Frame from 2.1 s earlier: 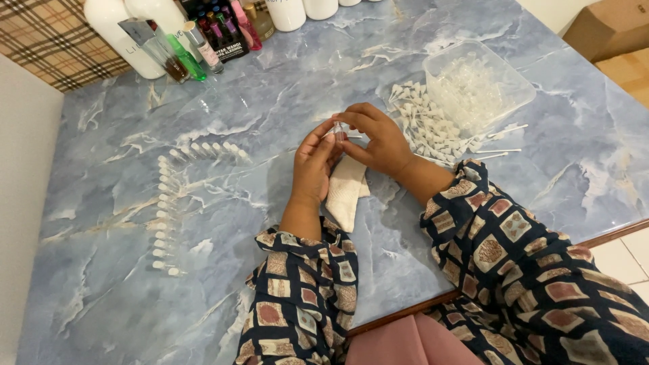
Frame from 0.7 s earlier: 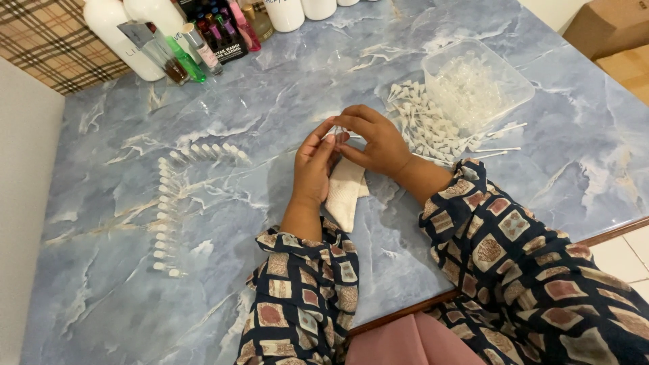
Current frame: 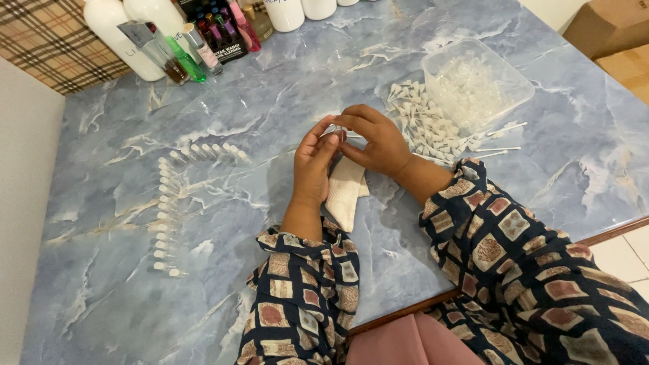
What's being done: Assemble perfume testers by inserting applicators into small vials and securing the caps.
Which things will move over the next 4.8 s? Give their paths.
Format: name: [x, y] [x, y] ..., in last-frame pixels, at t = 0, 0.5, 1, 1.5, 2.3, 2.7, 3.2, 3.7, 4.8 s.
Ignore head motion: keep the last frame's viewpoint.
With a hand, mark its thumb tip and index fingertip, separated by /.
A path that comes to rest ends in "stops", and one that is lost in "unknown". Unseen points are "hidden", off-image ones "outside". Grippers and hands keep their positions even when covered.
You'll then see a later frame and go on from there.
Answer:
small cream cloth: [346, 193] [346, 193] [346, 193] [346, 193] [346, 193] [346, 193] [346, 193] [346, 193] [349, 162]
small clear vial: [337, 131] [337, 131] [335, 130] [331, 132] [334, 125] [332, 127] [332, 129] [314, 135] [331, 128]
left hand: [335, 137]/[329, 117] [327, 134]/[329, 116] [336, 139]/[320, 118] [337, 139]/[320, 121] [344, 141]/[328, 120] [337, 138]/[327, 117] [336, 137]/[326, 120] [324, 132]/[313, 122] [333, 135]/[327, 123]
right hand: [334, 140]/[328, 119] [333, 141]/[329, 116] [337, 137]/[329, 118] [338, 136]/[334, 125] [343, 123]/[340, 116] [338, 133]/[335, 120] [341, 131]/[335, 122] [349, 150]/[341, 140] [343, 125]/[348, 115]

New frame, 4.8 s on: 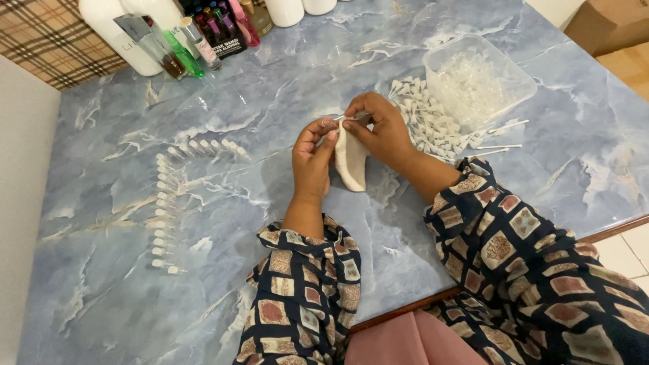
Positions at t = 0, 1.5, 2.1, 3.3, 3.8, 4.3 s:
small cream cloth: [350, 159] [348, 145] [346, 150] [345, 149] [337, 148] [338, 144]
right hand: [344, 122]/[349, 112] [346, 123]/[345, 107] [337, 129]/[337, 128] [341, 131]/[336, 121] [337, 126]/[343, 128] [338, 126]/[338, 120]

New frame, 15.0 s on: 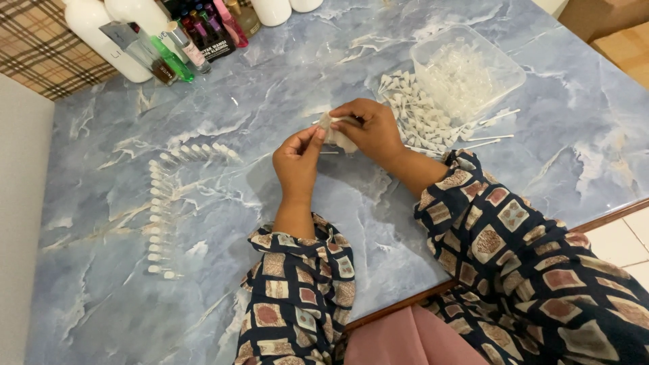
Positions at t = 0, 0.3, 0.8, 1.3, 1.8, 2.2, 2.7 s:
small cream cloth: [340, 138] [336, 140] [339, 140] [340, 146] [330, 187] [334, 180] [334, 180]
small clear vial: [323, 123] [321, 126] [317, 124] [304, 124] stops
thin white applicator stick: [327, 152] [327, 152] [327, 152] [327, 152] [327, 152] [321, 152] [327, 118]
left hand: [322, 132]/[317, 125] [323, 131]/[319, 123] [321, 129]/[317, 121] [295, 127]/[296, 117] [299, 127]/[296, 114] [302, 129]/[299, 114] [309, 134]/[301, 114]
right hand: [333, 124]/[332, 112] [325, 131]/[324, 119] [332, 126]/[330, 116] [337, 126]/[333, 117] [322, 178]/[320, 169] [332, 155]/[330, 150] [351, 120]/[355, 117]

